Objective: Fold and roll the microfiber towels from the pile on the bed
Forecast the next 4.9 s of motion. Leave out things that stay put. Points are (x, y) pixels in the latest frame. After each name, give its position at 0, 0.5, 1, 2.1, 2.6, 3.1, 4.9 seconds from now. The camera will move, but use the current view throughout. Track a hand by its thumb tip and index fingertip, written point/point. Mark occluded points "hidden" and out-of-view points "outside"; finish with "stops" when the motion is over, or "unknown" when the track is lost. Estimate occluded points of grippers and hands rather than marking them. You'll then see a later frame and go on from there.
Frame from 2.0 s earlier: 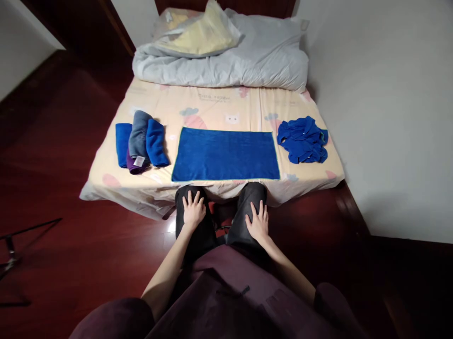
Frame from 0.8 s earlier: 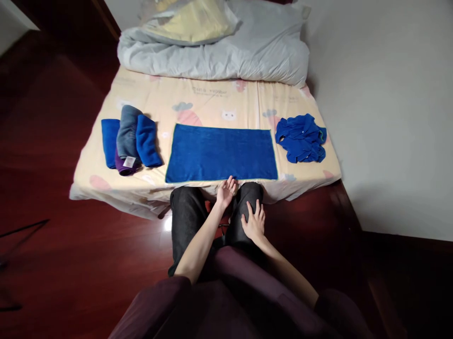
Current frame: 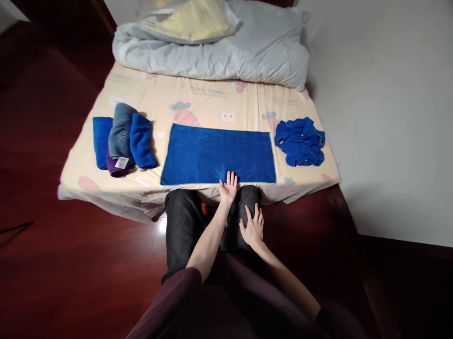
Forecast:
blue microfiber towel with green trim: (219, 155) (219, 155) (219, 155) (216, 155) (218, 149) (211, 149) (218, 174)
left hand: (221, 178)/(228, 171) (221, 179)/(227, 172) (222, 182)/(225, 175) (223, 183)/(225, 176) (217, 184)/(220, 177) (167, 166)/(167, 169) (153, 125)/(149, 133)
right hand: (243, 220)/(247, 206) (239, 171)/(235, 171) (220, 136)/(221, 131) (219, 127)/(221, 121) (221, 113)/(224, 109) unknown

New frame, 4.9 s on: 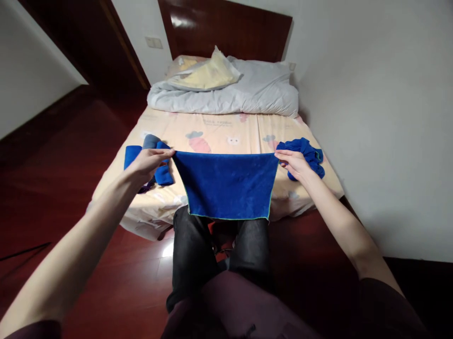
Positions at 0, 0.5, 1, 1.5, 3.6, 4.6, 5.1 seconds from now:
blue microfiber towel with green trim: (227, 185) (217, 138) (219, 169) (219, 170) (218, 180) (219, 179) (218, 173)
left hand: (179, 147)/(174, 154) (175, 140)/(173, 141) (190, 187)/(188, 191) (187, 189)/(186, 191) (193, 160)/(193, 160) (197, 155)/(189, 155) (204, 160)/(198, 154)
right hand: (270, 155)/(275, 152) (256, 147)/(263, 144) (245, 182)/(252, 183) (248, 185)/(254, 185) (242, 161)/(245, 160) (241, 157)/(244, 157) (233, 160)/(234, 154)

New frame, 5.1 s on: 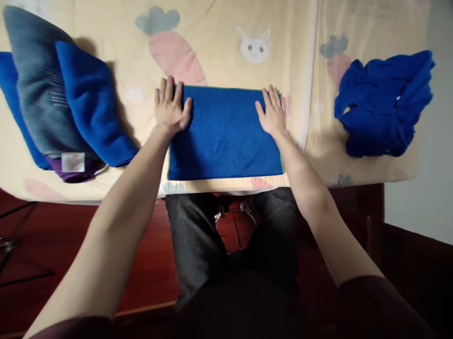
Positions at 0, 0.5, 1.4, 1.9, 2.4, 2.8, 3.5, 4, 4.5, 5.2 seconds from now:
blue microfiber towel with green trim: (224, 133) (225, 137) (229, 142) (228, 143) (228, 154) (228, 153) (225, 156) stops
left hand: (195, 104)/(180, 86) (200, 159)/(190, 140) (177, 189)/(179, 175) (175, 185)/(177, 171) (174, 192)/(178, 184) (174, 192)/(181, 179) (165, 182)/(171, 180) (168, 182)/(172, 183) (168, 183)/(171, 185) (169, 183)/(171, 187)
right hand: (253, 106)/(255, 91) (250, 151)/(253, 133) (284, 181)/(284, 171) (279, 179)/(277, 166) (282, 185)/(277, 179) (282, 183)/(275, 172) (280, 173)/(279, 178) (278, 170)/(276, 173) stops

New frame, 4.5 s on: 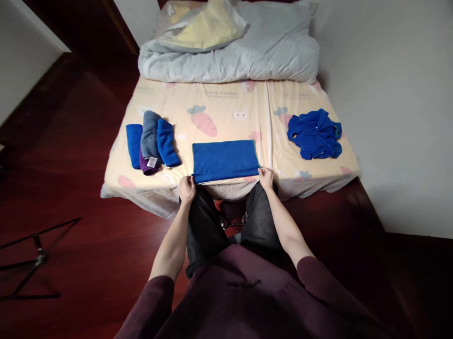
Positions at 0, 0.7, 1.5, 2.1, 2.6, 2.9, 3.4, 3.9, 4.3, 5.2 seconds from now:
left hand: (192, 177)/(193, 180) (192, 177)/(193, 181) (201, 180)/(200, 175) (196, 184)/(199, 173) (192, 182)/(197, 174) (191, 182)/(196, 174) (191, 181)/(194, 175) (189, 176)/(189, 179) (189, 176)/(190, 179) (195, 179)/(197, 173)

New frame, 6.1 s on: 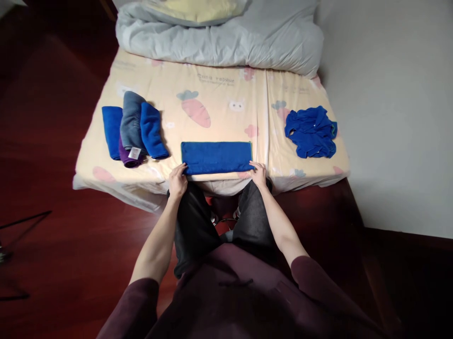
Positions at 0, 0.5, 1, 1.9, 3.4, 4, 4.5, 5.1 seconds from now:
left hand: (184, 177)/(190, 166) (181, 173)/(186, 167) (179, 170)/(179, 165) (177, 168)/(178, 164) (184, 171)/(186, 165) (189, 177)/(188, 162) (182, 175)/(186, 165) (179, 171)/(181, 165)

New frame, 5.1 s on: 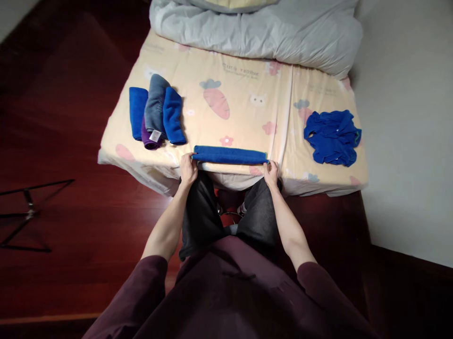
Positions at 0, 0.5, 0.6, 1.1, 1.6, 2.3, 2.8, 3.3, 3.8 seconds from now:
left hand: (194, 159)/(196, 154) (193, 156)/(191, 152) (193, 157)/(192, 152) (193, 158)/(192, 154) (193, 157)/(193, 156) (198, 180)/(199, 176) (216, 166)/(215, 166) (214, 155)/(212, 162) (209, 147)/(208, 148)
right hand: (265, 164)/(265, 160) (266, 161)/(264, 162) (265, 161)/(264, 162) (265, 161)/(266, 161) (264, 161)/(264, 163) (266, 163)/(264, 162) (266, 164)/(263, 162) (266, 165)/(263, 161) (251, 169)/(251, 161)

